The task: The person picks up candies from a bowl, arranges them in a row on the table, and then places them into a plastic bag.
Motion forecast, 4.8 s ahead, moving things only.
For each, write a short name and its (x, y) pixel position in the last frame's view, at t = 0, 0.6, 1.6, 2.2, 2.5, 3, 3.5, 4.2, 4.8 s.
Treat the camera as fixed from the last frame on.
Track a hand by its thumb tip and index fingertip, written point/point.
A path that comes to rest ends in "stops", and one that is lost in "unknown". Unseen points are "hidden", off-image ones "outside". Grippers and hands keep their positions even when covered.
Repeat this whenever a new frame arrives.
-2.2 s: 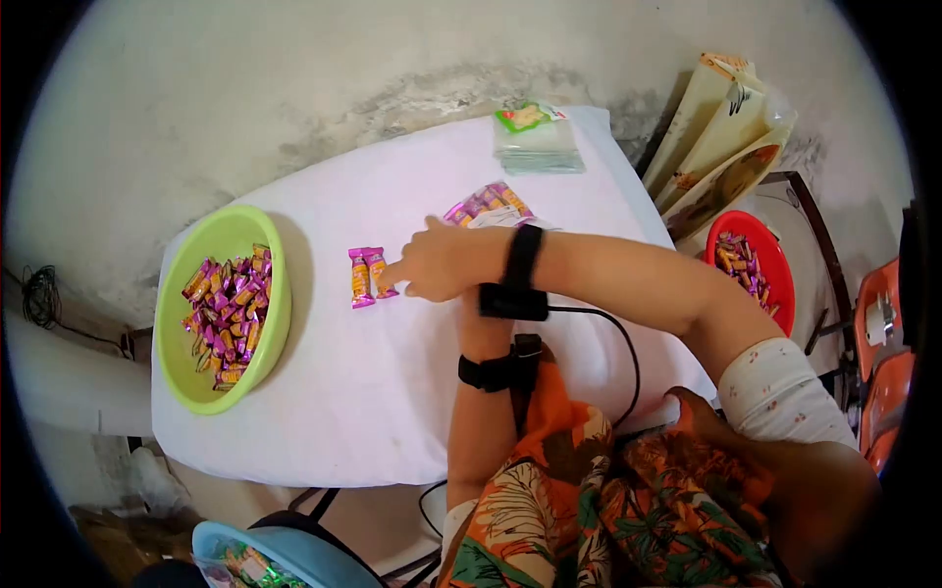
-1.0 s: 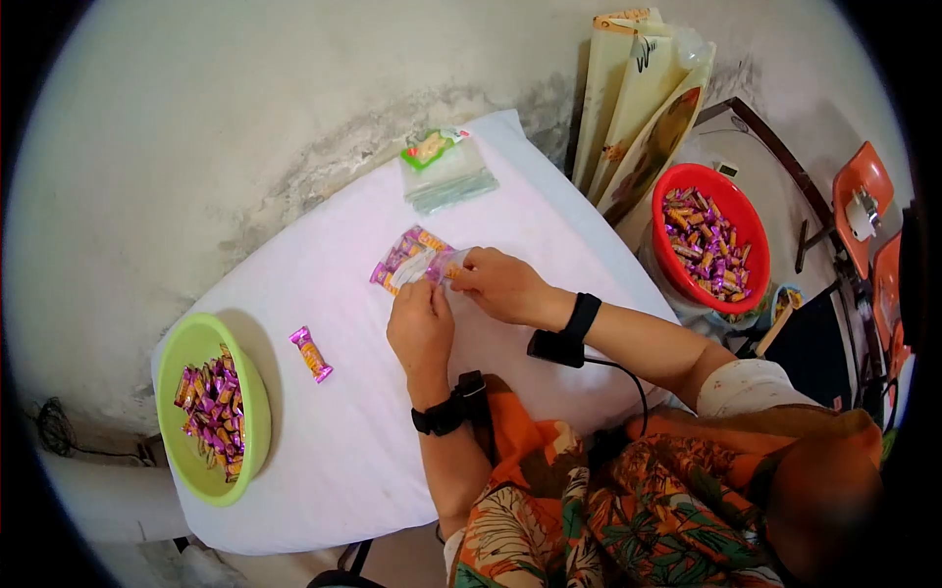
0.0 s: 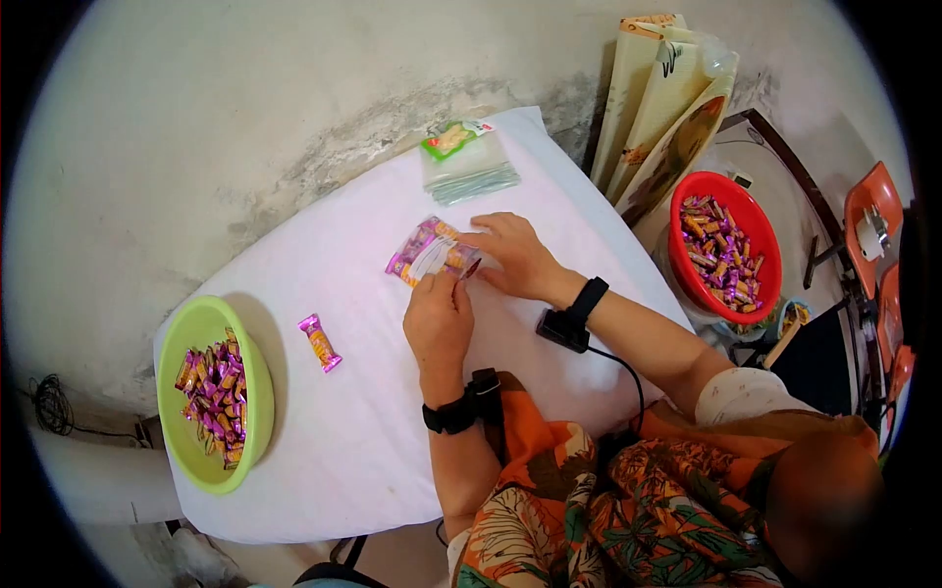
purple and orange wrapped candy: (319, 343) (319, 343) (313, 335) (501, 239) (501, 277) (495, 273) (484, 258) (471, 246) hidden
left hand: (459, 280)/(455, 279) (458, 279)/(453, 274) (463, 283)/(457, 282) (464, 274)/(455, 258) (464, 267)/(461, 258) (455, 264)/(452, 252) (457, 264)/(454, 251) (462, 268)/(463, 256) (464, 273)/(461, 262)
right hand: (483, 262)/(466, 234) (468, 252)/(462, 244) (347, 370)/(333, 360) (527, 247)/(520, 248) (527, 286)/(520, 288) (521, 279)/(510, 284) (506, 274)/(491, 273) (490, 274)/(476, 258) (499, 241)/(496, 220)

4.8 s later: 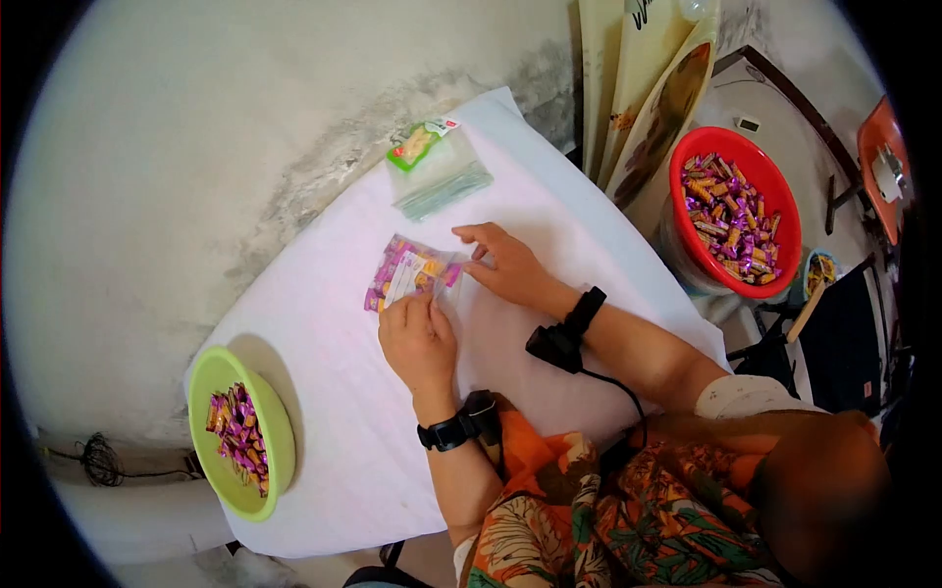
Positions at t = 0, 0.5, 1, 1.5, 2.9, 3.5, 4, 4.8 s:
clear zip bag of candies: (412, 275) (417, 269) (415, 258) (410, 261) (406, 268) (408, 282) (476, 376) (643, 550)
left hand: (435, 300)/(429, 290) (454, 290)/(438, 264) (442, 280)/(438, 260) (441, 292)/(429, 262) (421, 305)/(410, 276) (411, 344)/(410, 334) (419, 409)/(418, 403) outside/(522, 579)
right hand: (468, 258)/(462, 236) (464, 265)/(462, 257) (466, 271)/(464, 264) (467, 273)/(463, 265) (465, 282)/(459, 272) (475, 287)/(466, 286) (515, 340)/(517, 334) (676, 544)/(663, 535)

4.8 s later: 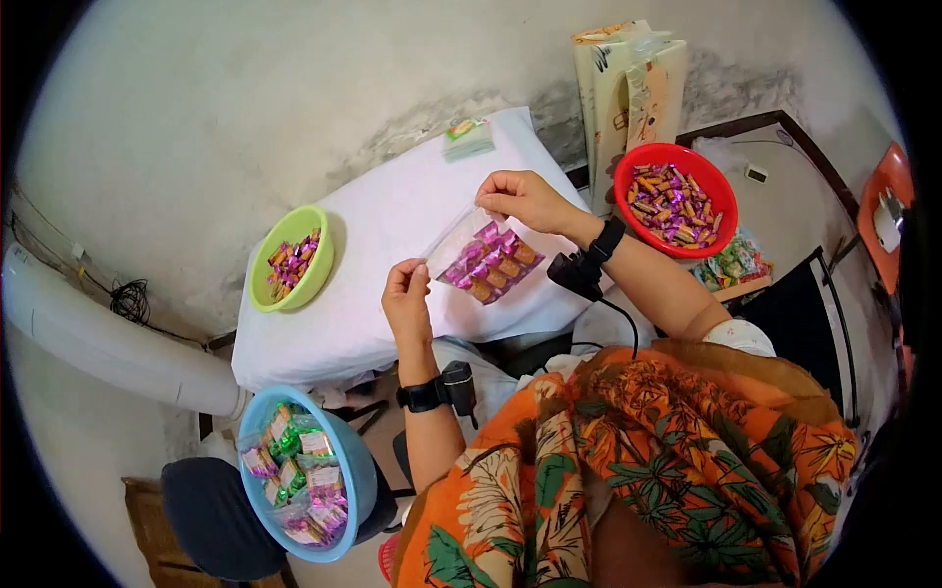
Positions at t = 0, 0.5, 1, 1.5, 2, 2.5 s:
clear zip bag of candies: (484, 259) (467, 296) (468, 323) (461, 292) (463, 256) (471, 255)
left hand: (423, 262)/(421, 258) (408, 283)/(408, 283) (419, 293)/(416, 291) (422, 264)/(426, 263) (419, 247)/(427, 250) (433, 249)/(431, 244)
right hand: (477, 198)/(477, 204) (490, 226)/(490, 228) (437, 294)/(438, 286) (464, 259)/(466, 255) (476, 223)/(480, 222) (484, 222)/(484, 222)

